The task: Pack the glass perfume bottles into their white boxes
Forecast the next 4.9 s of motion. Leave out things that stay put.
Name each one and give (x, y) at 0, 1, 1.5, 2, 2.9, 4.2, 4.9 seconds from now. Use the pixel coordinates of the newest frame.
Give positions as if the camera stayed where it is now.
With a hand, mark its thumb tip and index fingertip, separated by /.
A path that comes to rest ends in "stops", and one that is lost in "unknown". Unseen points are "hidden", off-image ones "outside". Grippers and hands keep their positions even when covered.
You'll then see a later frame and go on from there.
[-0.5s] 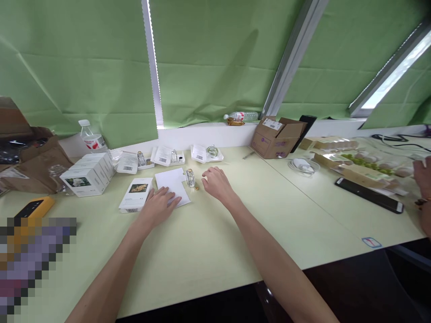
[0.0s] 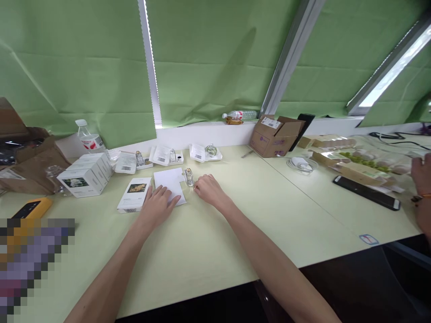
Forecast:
round glass perfume bottle: (189, 178) (189, 179) (188, 181) (187, 183) (190, 184) stops
small gold spray nozzle: (195, 187) (193, 184) (193, 183) (193, 182) (194, 178) stops
left hand: (179, 198)/(174, 201) (196, 204)/(196, 192) (195, 203)/(196, 189) (196, 206)/(196, 187) (194, 204)/(198, 194) stops
right hand: (196, 188)/(198, 193) (192, 177)/(190, 180) (191, 179)/(191, 182) (193, 179)/(193, 182) (196, 176)/(194, 181) stops

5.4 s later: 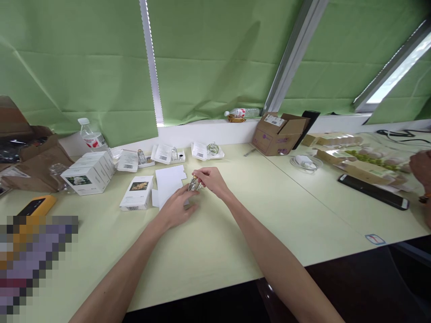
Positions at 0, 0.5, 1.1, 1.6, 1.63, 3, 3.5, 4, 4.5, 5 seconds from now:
left hand: (196, 206)/(201, 196) (196, 206)/(201, 196) (196, 206)/(202, 195) (196, 205)/(201, 195) (196, 205)/(201, 195) (196, 205)/(201, 195) (196, 205)/(201, 195) (196, 205)/(201, 195) (196, 204)/(201, 196) (194, 201)/(193, 203)

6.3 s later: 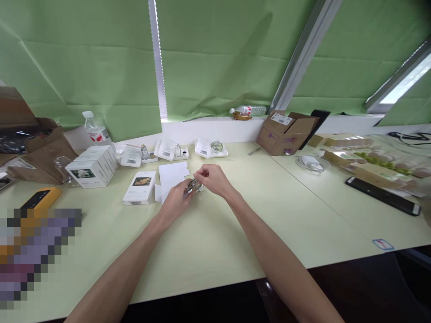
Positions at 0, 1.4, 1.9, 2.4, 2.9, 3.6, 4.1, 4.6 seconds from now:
right hand: (197, 176)/(198, 180) (197, 175)/(198, 180) (197, 175)/(201, 186) (197, 175)/(202, 188) (198, 176)/(201, 187) (198, 177)/(200, 188) stops

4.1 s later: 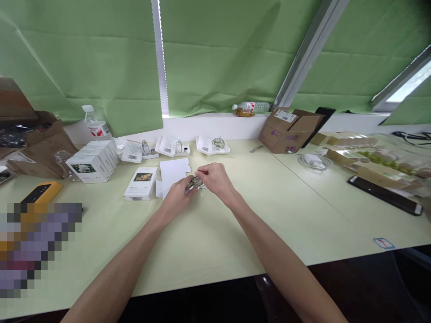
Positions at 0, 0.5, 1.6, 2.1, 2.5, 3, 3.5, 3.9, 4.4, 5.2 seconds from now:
right hand: (201, 173)/(201, 185) (199, 173)/(200, 184) (198, 173)/(200, 182) (199, 170)/(199, 177) (197, 170)/(200, 177) (197, 170)/(199, 177) (198, 170)/(201, 175) (199, 170)/(200, 177) stops

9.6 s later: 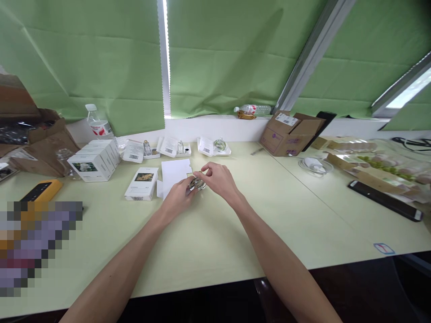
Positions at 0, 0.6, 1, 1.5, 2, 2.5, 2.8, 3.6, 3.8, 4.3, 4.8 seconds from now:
gold perfume bottle cap: hidden hidden hidden hidden (216, 174) (216, 174) (217, 172) (211, 166) (208, 167) (203, 168) (201, 172)
right hand: (197, 173)/(202, 174) (199, 172)/(200, 179) (199, 172)/(201, 177) (196, 173)/(200, 174) (221, 157)/(220, 165) (221, 168)/(218, 168) (218, 174)/(214, 171) (211, 162)/(212, 160) (207, 162)/(209, 161) (200, 168)/(199, 166) (199, 171)/(198, 169)

